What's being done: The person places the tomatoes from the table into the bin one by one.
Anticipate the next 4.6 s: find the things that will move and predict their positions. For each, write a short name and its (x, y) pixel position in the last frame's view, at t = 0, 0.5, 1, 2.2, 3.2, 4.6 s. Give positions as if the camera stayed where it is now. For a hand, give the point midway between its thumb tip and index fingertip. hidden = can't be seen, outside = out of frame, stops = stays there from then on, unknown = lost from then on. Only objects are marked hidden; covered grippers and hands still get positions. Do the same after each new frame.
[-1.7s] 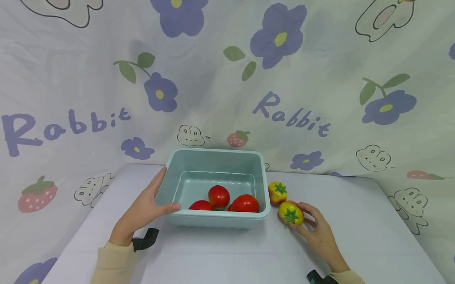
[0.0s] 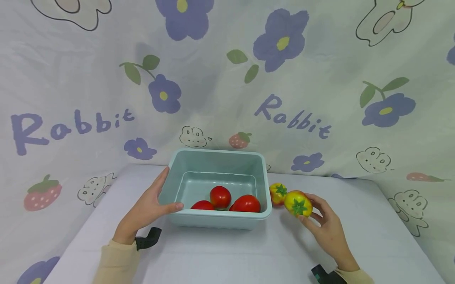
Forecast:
yellow-red tomato: (298, 204) (296, 195) (290, 187) (267, 172) (251, 175) (246, 195)
right hand: (296, 206) (294, 197) (289, 188) (266, 171) (255, 168) (287, 171)

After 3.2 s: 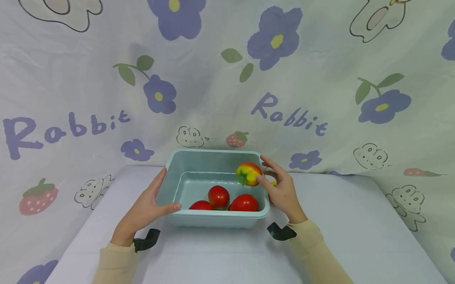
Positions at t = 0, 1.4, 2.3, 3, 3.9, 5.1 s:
yellow-red tomato: (249, 174) (245, 192) stops
yellow-red tomato: (273, 185) (273, 185) (273, 185) (278, 191) (281, 188) (287, 176)
right hand: (252, 167) (284, 169) (275, 178) (267, 190) (270, 186) (274, 173)

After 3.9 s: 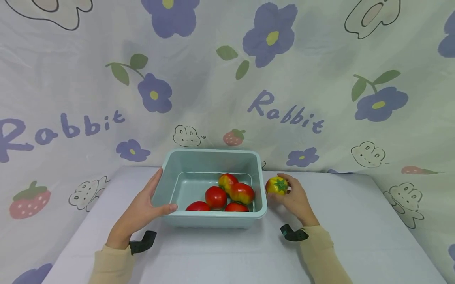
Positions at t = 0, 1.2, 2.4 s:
yellow-red tomato: (277, 187) (281, 176) (255, 176)
right hand: (267, 185) (271, 172) (243, 181)

